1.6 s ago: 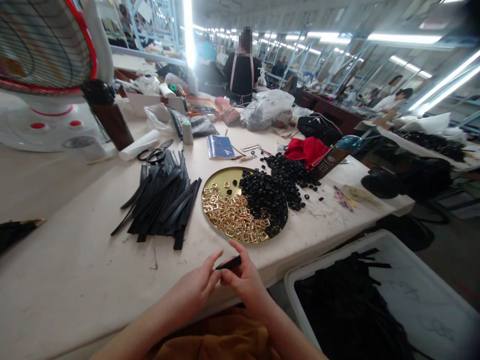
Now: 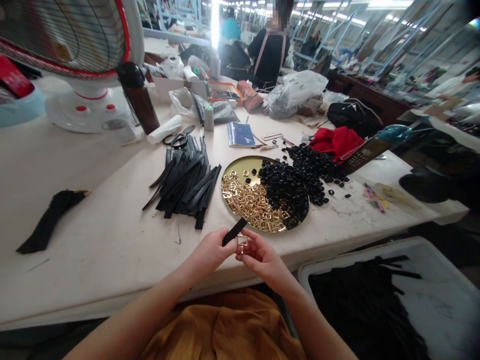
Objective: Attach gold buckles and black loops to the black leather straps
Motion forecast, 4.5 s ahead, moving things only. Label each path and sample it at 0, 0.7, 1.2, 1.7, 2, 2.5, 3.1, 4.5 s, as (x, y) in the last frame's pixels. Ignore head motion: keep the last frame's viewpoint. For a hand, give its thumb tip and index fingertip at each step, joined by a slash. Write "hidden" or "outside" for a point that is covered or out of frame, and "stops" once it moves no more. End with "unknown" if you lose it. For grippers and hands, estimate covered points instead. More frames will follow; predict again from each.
black leather strap: (233, 234) (236, 244) (231, 252) (240, 244) (241, 245) (239, 249) (239, 249) (242, 243)
gold buckle: (242, 242) (246, 238) (242, 247) (235, 247) (238, 257) (233, 249) (238, 247) hidden
left hand: (236, 241)/(235, 248) (237, 250)/(238, 257) (234, 256)/(237, 263) (241, 249)/(238, 259) (242, 250)/(237, 260) (241, 252)/(232, 263) (244, 251)/(246, 241) (247, 245)/(246, 255)
right hand: (240, 256)/(240, 231) (244, 240)/(240, 236) (244, 246)/(238, 234) (241, 247)/(234, 240) (246, 243)/(239, 246) (240, 248)/(242, 254) (250, 251)/(245, 252) (257, 237)/(258, 237)

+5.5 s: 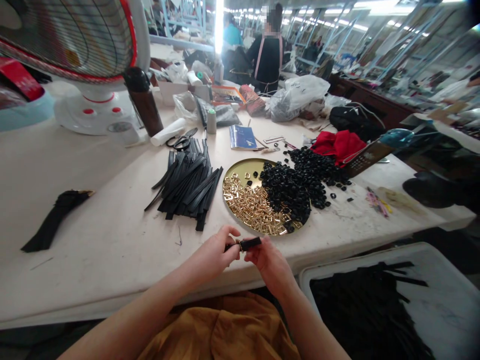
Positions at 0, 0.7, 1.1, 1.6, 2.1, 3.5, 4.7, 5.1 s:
black leather strap: (241, 245) (232, 260) (233, 261) (235, 265) (239, 269) (227, 251) (210, 235) (210, 235)
gold buckle: (239, 244) (249, 259) hidden hidden hidden (245, 247) hidden hidden
left hand: (240, 248)/(242, 239) (238, 269)/(240, 267) (236, 269)/(242, 255) (237, 270)/(242, 259) (238, 276)/(244, 264) (231, 257)/(229, 262) (239, 250)/(238, 253) (242, 243)/(246, 241)
right hand: (258, 239)/(246, 242) (248, 254)/(248, 261) (244, 253)/(245, 250) (244, 265)/(239, 265) (244, 269)/(242, 266) (237, 248)/(237, 247) (257, 224)/(255, 221) (276, 206)/(278, 209)

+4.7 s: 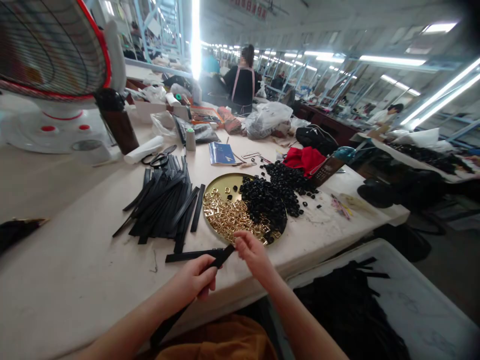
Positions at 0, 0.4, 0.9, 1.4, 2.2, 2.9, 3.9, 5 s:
black leather strap: (201, 280) (204, 286) (205, 290) (194, 310) (197, 308) (196, 306) (222, 267) (211, 242)
small black loop: hidden hidden (238, 243) (233, 256) (234, 259) (231, 262) hidden hidden
left hand: (220, 269)/(220, 272) (223, 262)/(228, 258) (222, 271)/(230, 269) (221, 273)/(231, 273) (213, 276)/(229, 281) (214, 281)/(227, 275) (211, 274)/(218, 261) (218, 248)/(215, 255)
right hand: (238, 239)/(236, 236) (256, 219)/(258, 222) (239, 242)/(238, 239) (233, 252)/(233, 254) (234, 257)/(234, 256) (232, 258)/(232, 258) (222, 267)/(223, 264) (221, 252)/(217, 255)

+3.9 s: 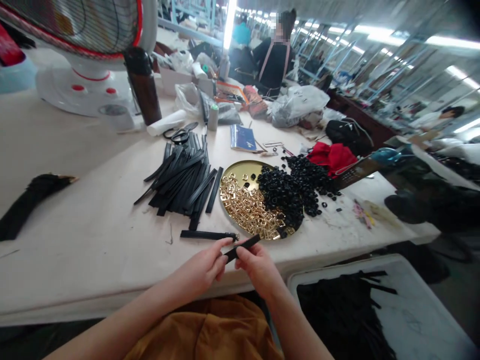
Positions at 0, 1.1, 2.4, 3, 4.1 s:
black leather strap: (236, 251) (228, 225) (240, 246) (235, 249) (234, 245)
gold buckle: hidden (236, 241) (232, 260) (233, 251) (231, 246)
left hand: (226, 257)/(232, 245) (235, 233)/(230, 238) (234, 254)/(234, 263) (231, 255)/(229, 262) (241, 249)/(236, 258)
right hand: (237, 251)/(236, 249) (238, 237)/(233, 239) (237, 246)/(233, 238) (240, 243)/(236, 247) (283, 214)/(283, 215)

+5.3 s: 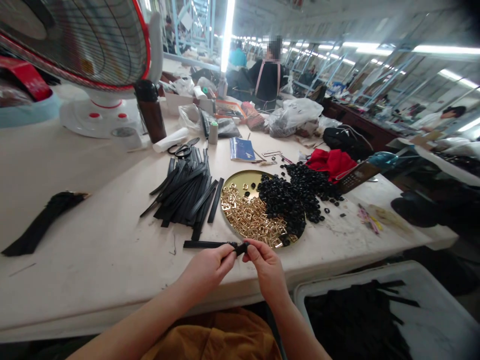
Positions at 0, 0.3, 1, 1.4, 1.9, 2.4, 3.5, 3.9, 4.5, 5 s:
black leather strap: (237, 251) (238, 254) (240, 263) (237, 272) (229, 276) (229, 274) (234, 275) (235, 282) (236, 285) (233, 272)
gold buckle: hidden hidden (234, 264) (239, 273) (247, 268) (246, 265) (252, 270) (251, 277) (253, 277) (246, 270)
left hand: (236, 255)/(235, 266) (237, 259)/(237, 268) (234, 259)/(232, 252) (237, 269)/(228, 275) (235, 286)/(235, 283) (229, 281)/(232, 286) (237, 283)/(236, 284) (234, 291)/(237, 291) (235, 295)/(233, 305) (233, 278)/(227, 287)
right hand: (248, 248)/(243, 244) (244, 256)/(240, 251) (252, 253)/(238, 259) (242, 270)/(241, 274) (241, 268)/(248, 272) (238, 271)/(239, 264) (238, 270)/(244, 270) (236, 285)/(240, 282) (241, 287)/(242, 281) (235, 272)/(235, 271)

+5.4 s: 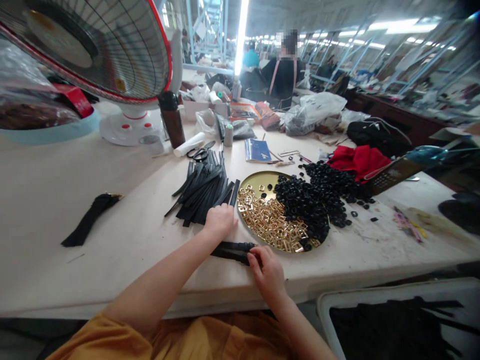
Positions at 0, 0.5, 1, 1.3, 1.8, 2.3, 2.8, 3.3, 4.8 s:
black leather strap: (231, 255) (228, 252) (224, 250) stops
black leather strap: (234, 195) (246, 228) (256, 240) (243, 273) (242, 269) (253, 262) (259, 254) (242, 246) (249, 254)
gold buckle: (262, 267) (259, 261) (256, 256) (256, 256) (256, 256) (256, 256) (256, 256) (256, 256) hidden
small black loop: hidden hidden hidden hidden (274, 244) (267, 256) hidden hidden hidden
left hand: (235, 217)/(230, 216) (241, 238)/(243, 235) (252, 246)/(256, 245) (260, 262)/(267, 259) (257, 263)/(262, 268) (250, 264)/(249, 278) (255, 260)/(256, 244) (251, 243)/(247, 251) (255, 257)/(254, 269)
right hand: (251, 255)/(250, 255) (251, 254)/(250, 235) (299, 242)/(294, 243) (305, 240)/(306, 243) (277, 243)/(271, 238) (267, 256)/(263, 252) (260, 257)/(270, 234) (279, 221)/(278, 225) (262, 254)/(264, 253)

